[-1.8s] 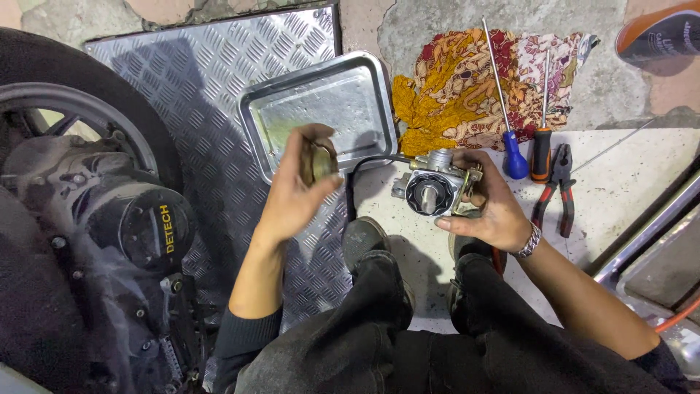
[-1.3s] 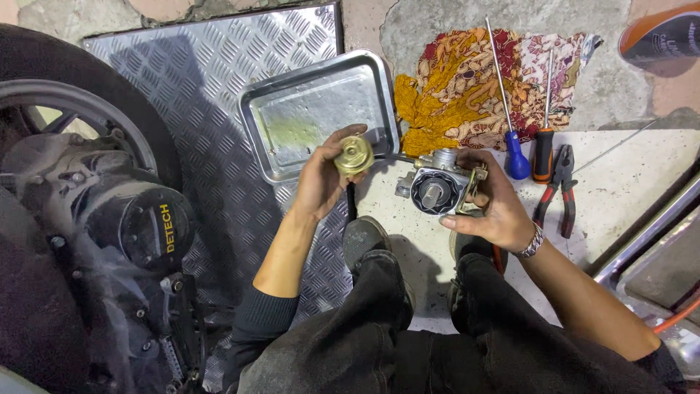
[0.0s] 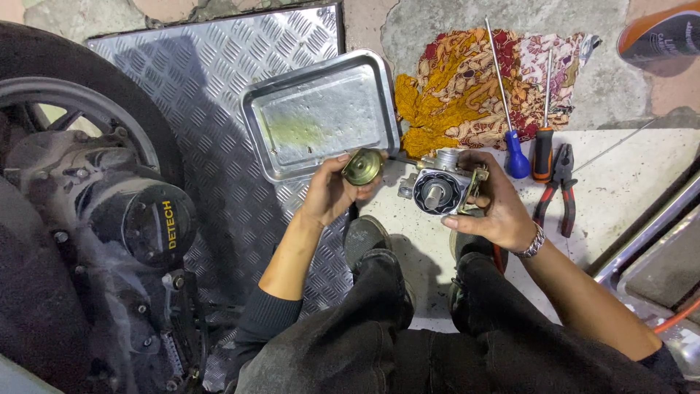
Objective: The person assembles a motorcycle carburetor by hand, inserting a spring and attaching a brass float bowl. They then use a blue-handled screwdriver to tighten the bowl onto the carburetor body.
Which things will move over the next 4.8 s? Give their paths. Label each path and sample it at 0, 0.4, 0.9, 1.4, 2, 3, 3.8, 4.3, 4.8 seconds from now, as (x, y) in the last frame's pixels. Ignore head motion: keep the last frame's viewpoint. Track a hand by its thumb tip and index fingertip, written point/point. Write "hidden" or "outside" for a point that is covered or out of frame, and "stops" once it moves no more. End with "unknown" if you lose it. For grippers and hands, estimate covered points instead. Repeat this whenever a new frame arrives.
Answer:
round brass bowl cap: (362, 166) (378, 172) (383, 175) (393, 191) (384, 181) (396, 187) (426, 196) stops
left hand: (344, 153)/(377, 158) (356, 168)/(387, 143) (365, 194)/(385, 145) (363, 197)/(396, 161) (393, 220)/(390, 146) (401, 233)/(398, 159) (440, 229)/(432, 170) (438, 230)/(437, 176) (444, 223)/(437, 174)
right hand: (445, 221)/(463, 159) (443, 221)/(462, 158) (443, 221)/(462, 158) (442, 219)/(462, 161) (440, 216)/(464, 156) (431, 217)/(461, 159) (428, 223)/(456, 161) (426, 237)/(447, 158) (433, 236)/(444, 165)

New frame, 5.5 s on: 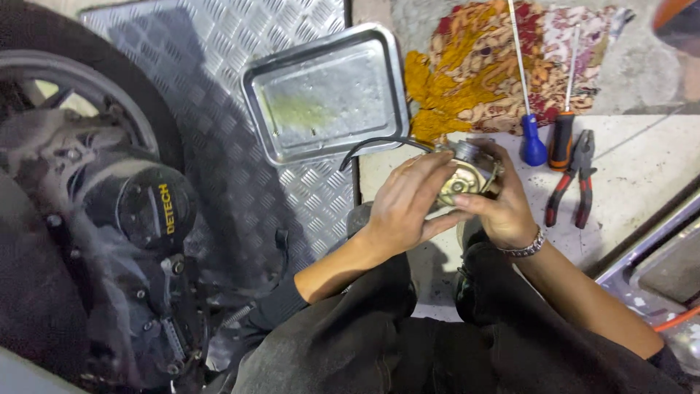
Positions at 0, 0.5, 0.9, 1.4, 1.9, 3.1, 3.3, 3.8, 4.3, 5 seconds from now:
metal carburetor body with black hose: (468, 170) (459, 184) (454, 188) (454, 188) (451, 188) (450, 216) (450, 218) (449, 214) (447, 207) (486, 172)
round brass bowl cap: (460, 183) (457, 199) (451, 206) (443, 205) (438, 206) (449, 230) (448, 233) (449, 227) (452, 220) (504, 182)
small screw: hidden hidden hidden hidden (424, 194) (428, 219) (429, 225) (429, 216) (430, 205) hidden
left hand: (472, 211)/(453, 161) (320, 145)/(318, 137) (313, 139)/(312, 134) (420, 199)/(420, 190) (422, 194)/(422, 186) (419, 224)/(428, 217) (419, 229)/(426, 220) (420, 224)/(427, 214) (395, 194)/(400, 188) (283, 145)/(280, 145)
right hand: (452, 201)/(479, 139) (453, 216)/(467, 144) (451, 224)/(468, 150) (441, 224)/(471, 149) (432, 226)/(463, 151) (451, 249)/(441, 181) (449, 253)/(441, 184) (447, 231)/(443, 183) (454, 220)/(448, 183) (517, 202)/(500, 165)

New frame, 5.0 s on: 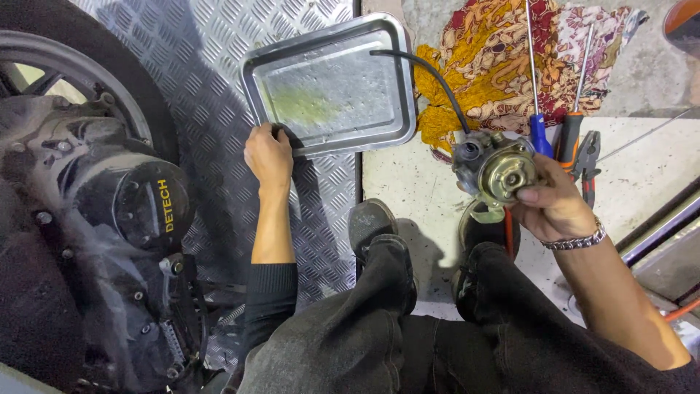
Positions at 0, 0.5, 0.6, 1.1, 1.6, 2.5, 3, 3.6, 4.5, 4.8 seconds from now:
metal carburetor body with black hose: (492, 166) (481, 160) (478, 157) (469, 147) (471, 146) (526, 156) (618, 169) (625, 164) (606, 153) (566, 141)
round brass bowl cap: (510, 176) (488, 168) (477, 165) (463, 155) (462, 154) (519, 163) (630, 180) (641, 178) (608, 157) (557, 147)
blue-handled screwdriver: (537, 124) (537, 124) (537, 124) (537, 124) (537, 124) (537, 124) (537, 124) (537, 124) (415, 77) (368, 187)
orange and red patterned cloth: (514, 68) (514, 68) (514, 68) (514, 68) (514, 68) (514, 68) (527, 63) (522, 65) (543, 72) (543, 72)
small screw: hidden hidden hidden (442, 180) (447, 175) hidden hidden hidden hidden (521, 161)
left hand: (280, 133)/(276, 133) (315, 123)/(310, 115) (350, 132)/(340, 115) (436, 181)/(435, 170) (441, 177)/(440, 170) (487, 184)/(493, 171) (484, 82)/(491, 74) (495, 87)/(496, 75) (460, 84)/(422, 42) (433, 194)/(401, 163)
right hand: (523, 197)/(506, 159) (491, 191)/(488, 132) (475, 189)/(483, 124) (454, 181)/(484, 120) (450, 177)/(484, 124) (509, 176)/(544, 142) (626, 197)/(636, 167) (636, 199)/(642, 166) (606, 180)/(629, 141) (542, 167)/(586, 124)

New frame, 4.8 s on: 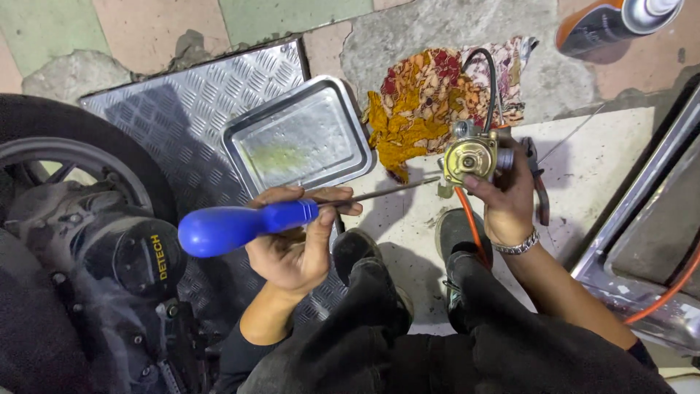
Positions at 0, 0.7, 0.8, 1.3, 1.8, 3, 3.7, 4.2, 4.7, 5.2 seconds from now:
metal carburetor body with black hose: (475, 154) (465, 158) (463, 158) (448, 158) (447, 160) (442, 160) (440, 158) (464, 149) (491, 143) (502, 145)
round brass bowl cap: (469, 160) (456, 163) (455, 163) (439, 164) (439, 164) (435, 163) (433, 161) (453, 155) (473, 151) (482, 155)
blue-handled screwdriver: (291, 213) (324, 244) (327, 246) (339, 206) (342, 212) (333, 179) (334, 167) (342, 197) (331, 223) (341, 242)
small screw: (444, 176) (438, 181) (437, 181) (422, 184) (423, 184) (420, 183) (417, 180) (438, 173) (457, 166) hidden
left hand: (330, 209)/(301, 189) (376, 241)/(362, 215) (374, 230)/(381, 209) (393, 212)/(385, 198) (401, 206)/(402, 196) (393, 178)/(378, 163) (401, 179)/(383, 163) (378, 249)/(351, 169) (322, 250)/(319, 237) (345, 255)/(353, 242)
right hand: (458, 178)/(490, 138) (442, 183)/(484, 137) (443, 180)/(480, 139) (438, 186)/(469, 138) (427, 181)/(460, 141) (436, 184)/(455, 144) (434, 182)/(453, 142) (452, 177)/(482, 130) (464, 173)/(514, 114) (467, 175)/(518, 123)

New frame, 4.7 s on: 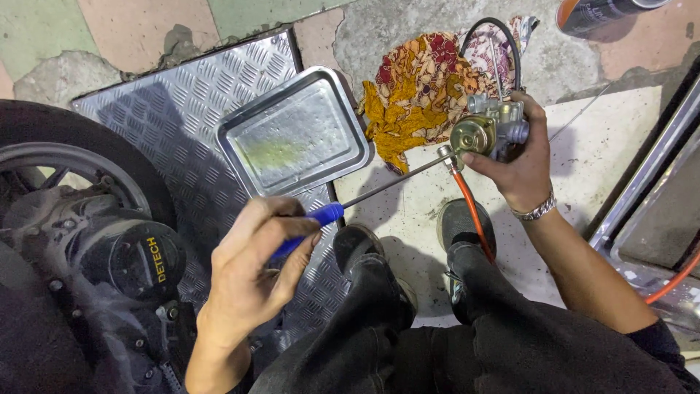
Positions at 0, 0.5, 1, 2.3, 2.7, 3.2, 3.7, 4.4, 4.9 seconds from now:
metal carburetor body with black hose: (489, 128) (501, 130) (512, 132) (502, 122) (496, 125) (492, 128) (490, 132) (477, 138) (464, 144)
round brass bowl cap: (470, 137) (480, 141) (490, 143) (477, 136) (472, 142) (470, 145) (473, 153) (454, 156) (443, 162)
blue-handled screwdriver: (326, 214) (338, 233) (364, 234) (342, 240) (351, 238) (350, 241) (347, 243) (345, 226) (346, 214)
left hand: (316, 242)/(312, 229) (342, 247)/(350, 234) (349, 241)/(358, 212) (350, 252)/(352, 223) (359, 249)/(362, 224) (360, 253)/(362, 228) (353, 254)/(362, 233) (365, 232)/(368, 216) (364, 209)/(361, 197)
right hand: (463, 160)/(512, 96) (466, 162)/(516, 106) (484, 164)/(525, 103) (469, 155)/(516, 85) (471, 165)/(505, 89) (468, 169)/(500, 94) (472, 180)/(493, 98) (452, 164)/(487, 100) (444, 180)/(476, 108)

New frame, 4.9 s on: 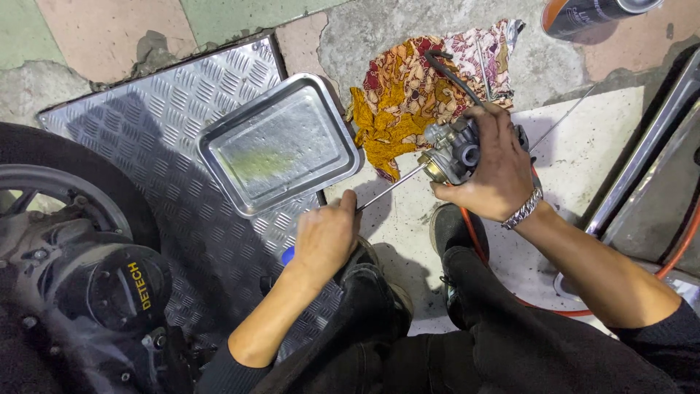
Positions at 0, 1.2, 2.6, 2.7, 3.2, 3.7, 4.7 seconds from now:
metal carburetor body with black hose: (456, 149) (451, 149) (451, 151) (451, 149) (468, 149) (475, 141) (474, 146)
round brass bowl cap: (435, 167) (434, 167) (433, 168) (433, 166) (442, 163) stops
blue-handled screwdriver: (337, 221) (337, 225) (342, 227) (343, 229) (347, 282) (326, 256) (325, 265)
left hand: (355, 215)/(351, 203) (353, 221)/(351, 219) (354, 223)/(352, 225) (357, 221)/(353, 223) (347, 245)/(353, 252) (334, 273)/(321, 257) (326, 279)/(325, 265)
right hand: (436, 186)/(469, 112) (432, 186)/(467, 115) (432, 185)/(467, 115) (435, 185)/(466, 114) (441, 182)/(476, 115) (441, 177)/(484, 104) (448, 177)/(490, 106)

